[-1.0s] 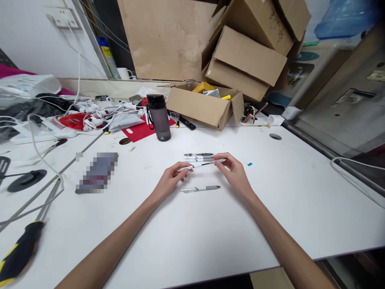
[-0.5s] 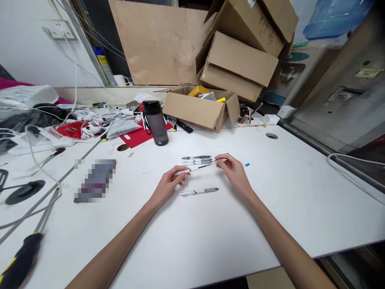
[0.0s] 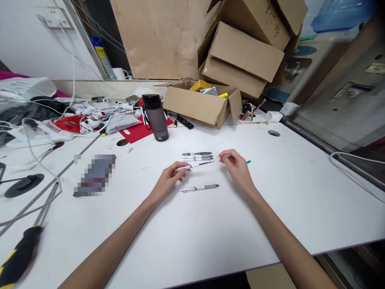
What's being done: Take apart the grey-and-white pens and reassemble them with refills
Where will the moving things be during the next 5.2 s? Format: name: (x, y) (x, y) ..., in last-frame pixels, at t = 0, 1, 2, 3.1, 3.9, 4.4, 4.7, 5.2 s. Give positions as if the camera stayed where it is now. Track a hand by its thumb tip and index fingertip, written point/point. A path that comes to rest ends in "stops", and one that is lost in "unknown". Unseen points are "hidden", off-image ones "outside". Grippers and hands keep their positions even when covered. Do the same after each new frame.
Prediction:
thin black pen refill: (206, 163) (215, 158) (216, 155) (216, 154) (218, 154) (220, 152) (216, 152) (212, 156)
left hand: (187, 169)/(190, 166) (186, 168)/(189, 166) (188, 170)/(192, 169) (189, 171)/(193, 169) (189, 171)/(193, 170) (186, 169)/(190, 167) (180, 163)/(184, 163) (180, 163)/(184, 163)
right hand: (223, 156)/(220, 157) (227, 151)/(225, 164) (221, 156)/(218, 156) (225, 152)/(221, 161) (227, 151)/(223, 162) (229, 150)/(225, 161) (223, 154)/(221, 155) (221, 155)/(218, 156)

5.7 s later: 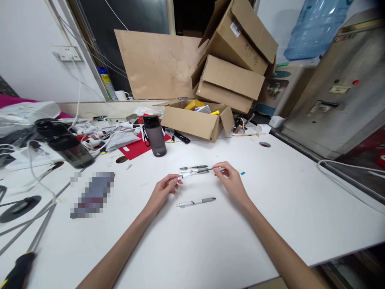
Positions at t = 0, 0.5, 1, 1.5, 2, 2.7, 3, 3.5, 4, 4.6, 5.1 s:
grey-and-white pen: (185, 175) (187, 179) (189, 181) (184, 177) (186, 178) (191, 181) (191, 181) (192, 183) stops
thin black pen refill: (207, 170) (202, 175) (202, 178) (201, 172) (200, 174) hidden hidden hidden hidden hidden hidden
left hand: (179, 178)/(182, 178) (182, 181)/(185, 180) (185, 185)/(188, 182) (180, 181)/(183, 178) (181, 182)/(184, 179) (184, 185)/(187, 182) (184, 185)/(187, 182) (185, 186)/(188, 184) stops
right hand: (216, 169)/(213, 169) (210, 172)/(209, 176) (208, 175)/(206, 181) (217, 166)/(215, 167) (214, 169)/(213, 170) (206, 177)/(203, 176) (205, 178)/(202, 178) (207, 177)/(203, 180) (206, 180)/(202, 180) stops

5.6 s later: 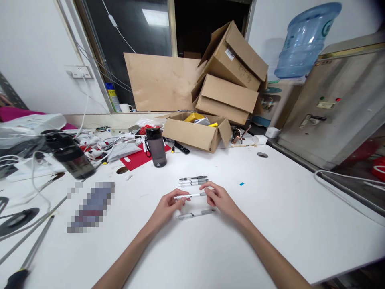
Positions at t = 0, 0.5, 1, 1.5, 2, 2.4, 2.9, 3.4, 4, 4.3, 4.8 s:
grey-and-white pen: (193, 195) (193, 195) (193, 197) (193, 198) (190, 196) (185, 205) (212, 186) (221, 187) (223, 185) stops
left hand: (187, 198)/(190, 196) (187, 198)/(190, 196) (186, 196)/(189, 198) (186, 199)/(189, 199) (185, 193)/(188, 193) (190, 199)/(192, 208) (186, 197)/(190, 204) (184, 199)/(187, 204) (184, 204)/(187, 208) stops
right hand: (206, 189)/(201, 191) (205, 193)/(200, 192) (203, 193)/(199, 193) (204, 192)/(200, 194) (198, 195)/(193, 197) (196, 197)/(191, 197) (224, 172)/(219, 174) (234, 169)/(236, 178) (235, 169)/(234, 172) stops

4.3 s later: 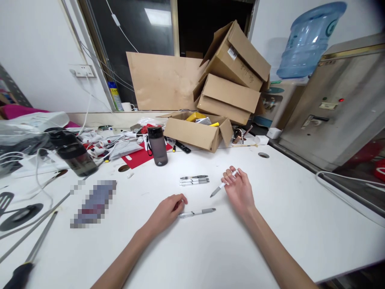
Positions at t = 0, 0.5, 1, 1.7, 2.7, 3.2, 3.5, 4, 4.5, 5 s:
grey-and-white pen: (223, 184) (223, 184) (222, 184) (224, 182) (196, 187) (195, 204) (195, 208) stops
left hand: (184, 203)/(187, 206) (184, 202)/(188, 206) (183, 203)/(187, 206) (184, 203)/(188, 206) (180, 189)/(180, 190) (180, 205)/(179, 206) (179, 209)/(180, 210) (178, 197)/(182, 198) (177, 189)/(179, 182) (177, 190)/(180, 180)
right hand: (236, 169)/(235, 172) (236, 169)/(234, 172) (236, 169)/(233, 171) (237, 169)/(233, 172) (209, 184)/(207, 189) (206, 201)/(207, 205) (205, 204)/(205, 208) (208, 195)/(208, 200) (212, 190)/(208, 183) (214, 183)/(211, 178)

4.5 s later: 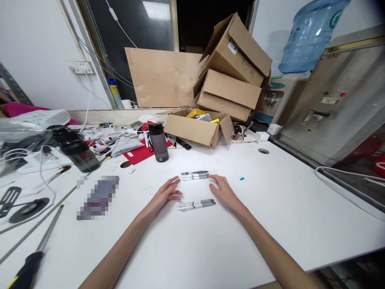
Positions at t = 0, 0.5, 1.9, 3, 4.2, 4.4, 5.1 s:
grey-and-white pen: (195, 178) (195, 178) (191, 191) (193, 189) (193, 188) (192, 188) (187, 183)
left hand: (178, 184)/(179, 177) (178, 184)/(181, 175) (185, 190)/(187, 190) (182, 189)/(185, 193) (184, 189)/(185, 197) (185, 189)/(180, 201) (181, 184)/(179, 195)
right hand: (212, 185)/(208, 178) (214, 178)/(211, 173) (203, 189)/(201, 201) (202, 189)/(201, 195) (203, 188)/(201, 187) (205, 185)/(202, 184) (214, 174)/(214, 172)

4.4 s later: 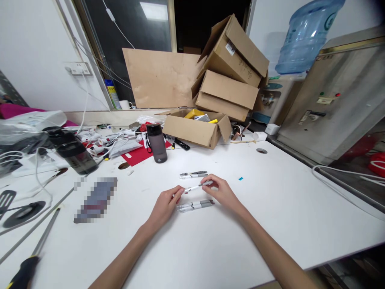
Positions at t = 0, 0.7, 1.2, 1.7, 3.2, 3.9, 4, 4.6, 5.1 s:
grey-and-white pen: (191, 189) (186, 184) stops
thin black pen refill: hidden (201, 179) (202, 180) (202, 182) (211, 170) (211, 170) (211, 171) (217, 170) (220, 172)
left hand: (184, 190)/(180, 202) (180, 185)/(178, 196) stops
right hand: (204, 186)/(201, 184) (213, 174)/(213, 173) (216, 174)/(213, 175) (212, 176)/(209, 182) (216, 171)/(215, 171) (217, 170)/(215, 173) (217, 170)/(216, 175) (223, 167)/(222, 178) (225, 166)/(224, 181)

